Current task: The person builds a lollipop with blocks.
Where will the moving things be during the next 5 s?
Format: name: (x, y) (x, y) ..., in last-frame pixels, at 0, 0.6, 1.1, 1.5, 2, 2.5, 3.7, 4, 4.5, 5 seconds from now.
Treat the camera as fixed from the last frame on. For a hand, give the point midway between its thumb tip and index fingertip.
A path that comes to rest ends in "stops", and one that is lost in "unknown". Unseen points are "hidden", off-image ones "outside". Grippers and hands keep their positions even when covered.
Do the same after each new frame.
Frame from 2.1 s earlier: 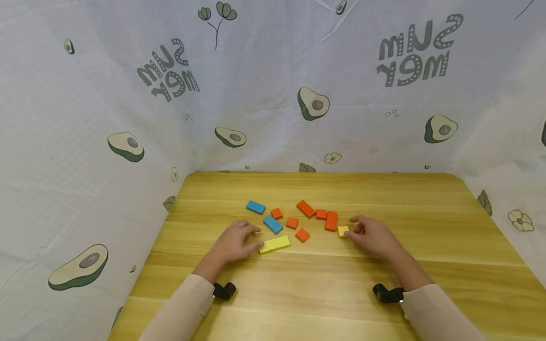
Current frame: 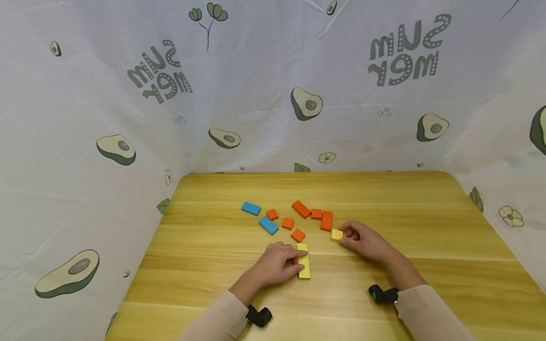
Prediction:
small yellow square block: (337, 235) (336, 235) (335, 236) (325, 235) (311, 234) (309, 235) stops
left hand: (316, 263) (318, 261) (318, 260) (318, 260) (317, 259) (318, 259) (317, 260) (317, 260) (316, 252) (320, 248)
right hand: (351, 236) (349, 237) (348, 238) (337, 237) (324, 236) (324, 235) (322, 239) (322, 239) (323, 237) (327, 236)

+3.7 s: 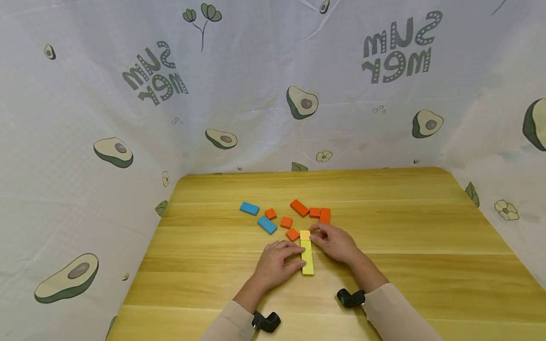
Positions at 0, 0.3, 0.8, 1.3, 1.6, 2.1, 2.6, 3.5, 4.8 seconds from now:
orange rectangular block: (325, 217) (325, 217) (325, 217) (325, 217) (325, 217) (325, 216) (328, 215) (329, 214) (315, 224)
left hand: (316, 258) (316, 258) (315, 250) (318, 246) stops
right hand: (320, 236) (320, 237) (321, 235) (325, 233) (337, 225) (335, 222) (342, 222) (345, 219) (331, 224)

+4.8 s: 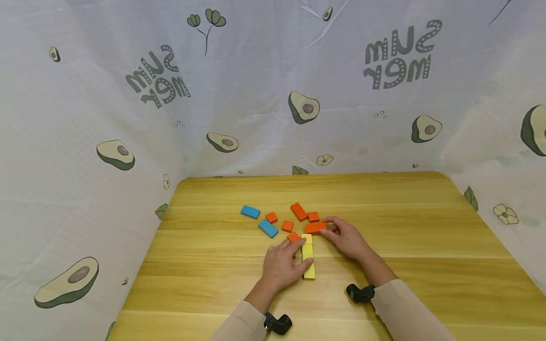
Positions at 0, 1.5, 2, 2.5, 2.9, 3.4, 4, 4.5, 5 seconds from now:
orange rectangular block: (317, 227) (309, 230) stops

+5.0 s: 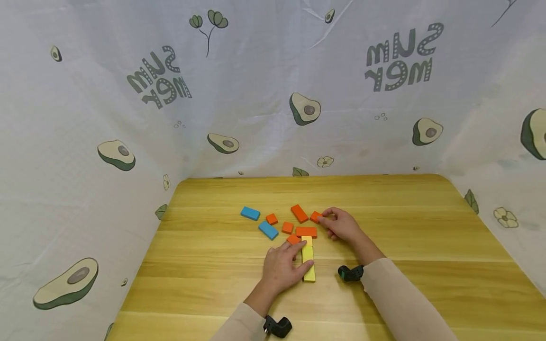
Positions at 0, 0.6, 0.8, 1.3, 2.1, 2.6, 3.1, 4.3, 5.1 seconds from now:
small orange square block: (316, 217) (314, 217) (314, 218) (307, 216) (297, 222) stops
right hand: (331, 219) (328, 218) (327, 219) (320, 218) (309, 224) (312, 220) (313, 221) (313, 221) (307, 222)

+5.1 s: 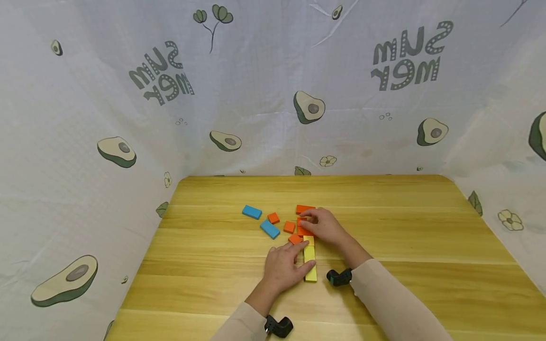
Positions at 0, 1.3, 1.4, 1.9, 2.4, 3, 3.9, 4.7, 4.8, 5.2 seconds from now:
small orange square block: (289, 227) (289, 225) (291, 220) (309, 212) (313, 221) stops
right hand: (310, 222) (302, 227) (304, 223) (322, 217) (327, 222) (326, 222) (320, 222) stops

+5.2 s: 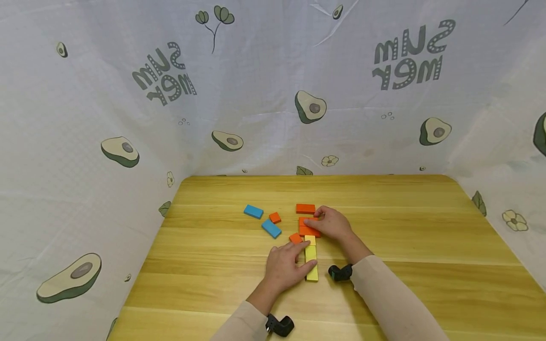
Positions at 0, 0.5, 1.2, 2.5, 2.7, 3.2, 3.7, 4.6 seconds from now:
small orange square block: (296, 238) (296, 238) (296, 238) (296, 239) (294, 238) (283, 223) (284, 224) (287, 219)
blue rectangular block: (271, 228) (271, 228) (271, 228) (271, 228) (271, 228) (271, 228) (271, 227) (284, 233)
left hand: (325, 253) (324, 254) (325, 253) (305, 242) (304, 241) (296, 221) (278, 229) (295, 236)

